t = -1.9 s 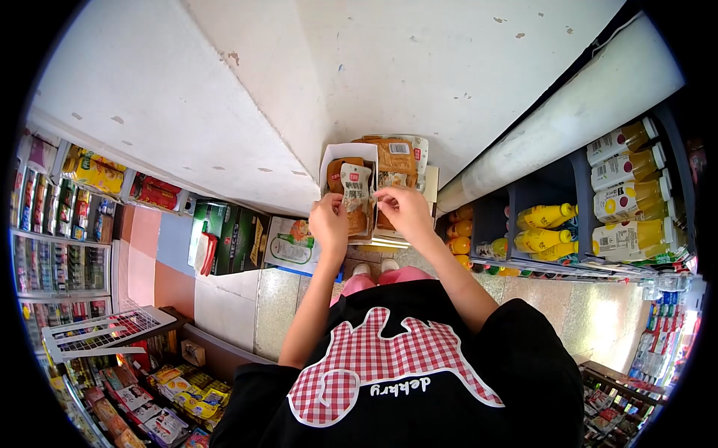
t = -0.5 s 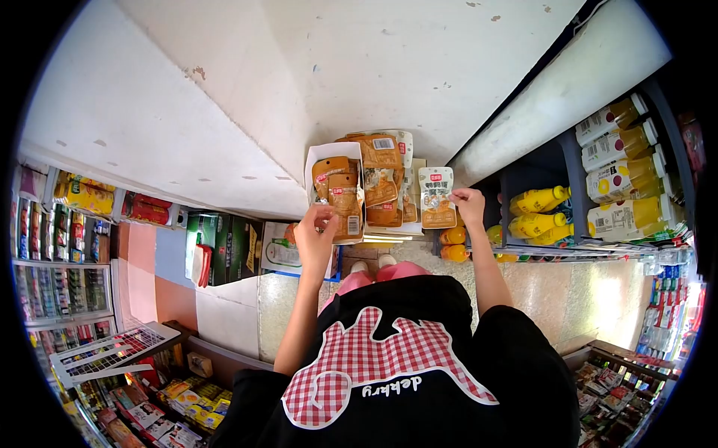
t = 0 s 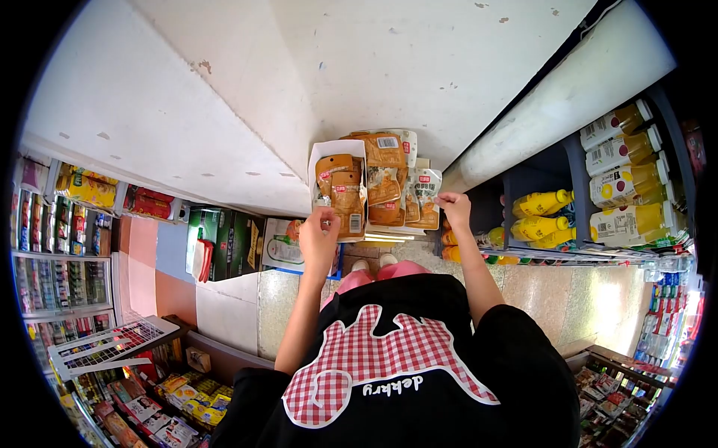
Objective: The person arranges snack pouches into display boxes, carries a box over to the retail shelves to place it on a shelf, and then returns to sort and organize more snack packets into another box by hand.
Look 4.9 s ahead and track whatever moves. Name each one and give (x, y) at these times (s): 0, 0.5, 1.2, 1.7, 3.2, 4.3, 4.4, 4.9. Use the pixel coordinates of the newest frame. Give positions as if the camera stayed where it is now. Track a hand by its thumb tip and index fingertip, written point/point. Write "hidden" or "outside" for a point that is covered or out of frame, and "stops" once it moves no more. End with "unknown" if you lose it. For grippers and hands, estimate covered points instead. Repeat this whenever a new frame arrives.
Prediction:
white and orange snack pouch: (348, 204) (348, 204) (351, 209) (359, 216) (429, 204) stops
left hand: (338, 219)/(332, 212) (344, 206)/(332, 190) (342, 195)/(338, 193) (333, 199)/(331, 199) (331, 215)/(332, 205) (331, 218)/(329, 200) (332, 213)/(330, 194) (332, 201)/(331, 193)
right hand: (435, 199)/(438, 196) (433, 197)/(441, 186) (397, 210)/(400, 190) (389, 205)/(390, 190) (444, 202)/(446, 203) (379, 220)/(375, 206) (369, 224)/(362, 208) (368, 222)/(359, 207)

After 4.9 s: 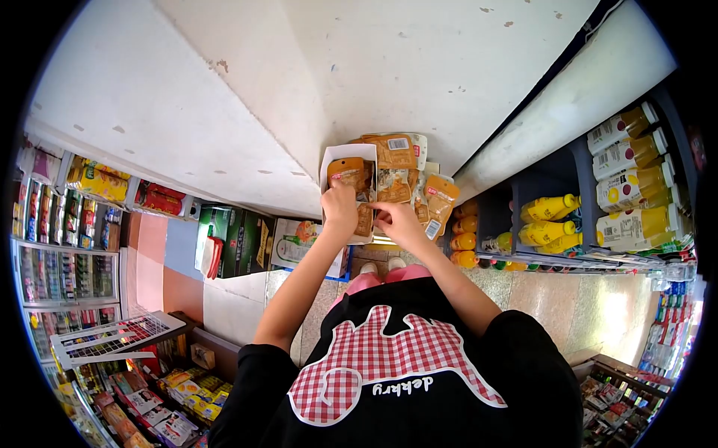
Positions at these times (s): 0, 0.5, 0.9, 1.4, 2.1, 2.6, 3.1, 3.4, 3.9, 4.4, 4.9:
white and orange snack pouch: (359, 213) (344, 193) (359, 216) (381, 199) (429, 188) (461, 191) (435, 205) (431, 201) stops
left hand: (342, 201)/(341, 194) (320, 198)/(319, 198) (331, 216)/(330, 217) (346, 209)/(353, 207) (360, 202)/(362, 193) (347, 214)/(349, 202) (347, 217)/(350, 207) (353, 222)/(357, 214) (353, 221)/(357, 213) (351, 225)/(352, 216) (349, 191)/(339, 170)
right hand: (377, 222)/(369, 207) (374, 223)/(374, 201) (388, 207)/(392, 201) (418, 196)/(417, 198) (461, 190)/(457, 193) (467, 204)/(471, 201) (426, 226)/(428, 227) (420, 226)/(418, 232) (463, 201)/(462, 199) (455, 187)/(442, 183) (454, 188)/(454, 177)

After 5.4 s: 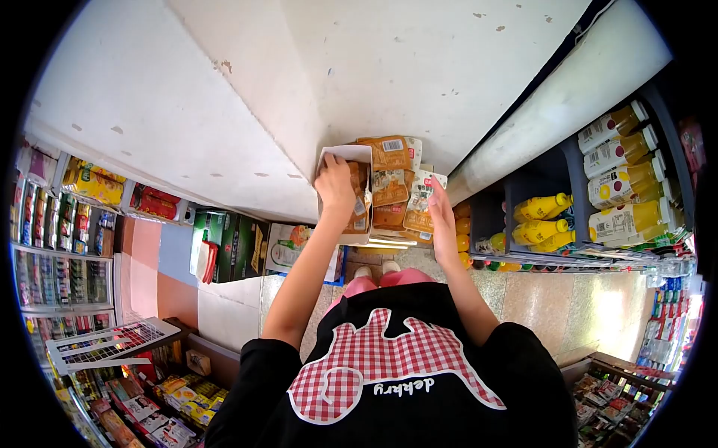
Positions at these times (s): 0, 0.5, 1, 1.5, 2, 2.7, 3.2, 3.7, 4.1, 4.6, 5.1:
white and orange snack pouch: (355, 185) (348, 186) (356, 215) (364, 224) (402, 217) (407, 186) stops
left hand: (338, 179)/(336, 166) (321, 185)/(331, 171) (302, 219)/(302, 206) (331, 235)/(330, 229) (363, 229)/(358, 215) (344, 233)/(335, 217) (353, 207)/(337, 189) (356, 188)/(341, 173) (348, 185)/(341, 172) (355, 213)/(349, 181) (358, 246)/(366, 217)
right hand: (430, 198)/(434, 180) (403, 200)/(384, 207) (397, 206)/(395, 205) (403, 224)/(408, 219) (440, 217)/(444, 214) (433, 190)/(436, 189) (430, 191)/(442, 181) (371, 226)/(371, 203) (365, 226)/(369, 199) (371, 201)/(374, 196) (394, 177)/(390, 175)

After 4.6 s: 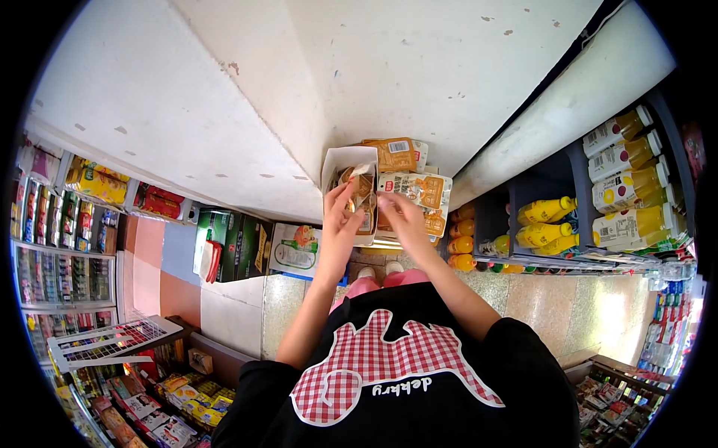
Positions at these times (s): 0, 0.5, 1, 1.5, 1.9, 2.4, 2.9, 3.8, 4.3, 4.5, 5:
white and orange snack pouch: (357, 188) (360, 196) (355, 221) (370, 220) (388, 218) (454, 179) (414, 182) stops
white and orange snack pouch: hidden (350, 187) (350, 187) (350, 187) (350, 187) (350, 187) (350, 187) (358, 189) (360, 192) (360, 194) (364, 212)
left hand: (361, 215)/(355, 184) (363, 249)/(372, 220) (334, 206)/(337, 204) (337, 219)/(336, 221) (346, 222)/(342, 225) (351, 224)/(348, 208) (342, 227)/(346, 219) (343, 193)/(343, 185) (342, 191)/(347, 180) (330, 199)/(338, 184) (329, 207)/(323, 198)
right hand: (376, 203)/(380, 199) (400, 180)/(396, 178) (404, 204)/(400, 194) (414, 212)/(412, 201) (421, 215)/(419, 206) (475, 192)/(471, 188) (434, 180)/(432, 175) (429, 192)/(434, 184) (406, 199)/(407, 188) (393, 203)/(392, 196) (397, 198)/(392, 190)

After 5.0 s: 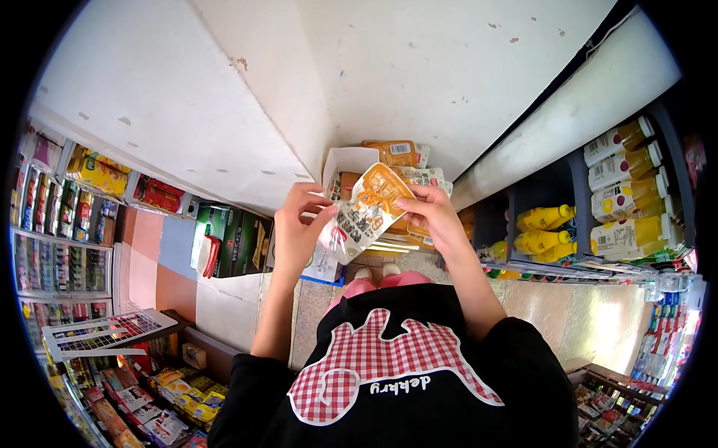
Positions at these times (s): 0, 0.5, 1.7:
white and orange snack pouch: (366, 212) (363, 227) (442, 184)
left hand: (330, 206)/(325, 196) (323, 210)/(326, 217) (323, 208)/(330, 200)
right hand: (398, 200)/(393, 192) (396, 216)/(394, 213) (468, 188)/(462, 187)

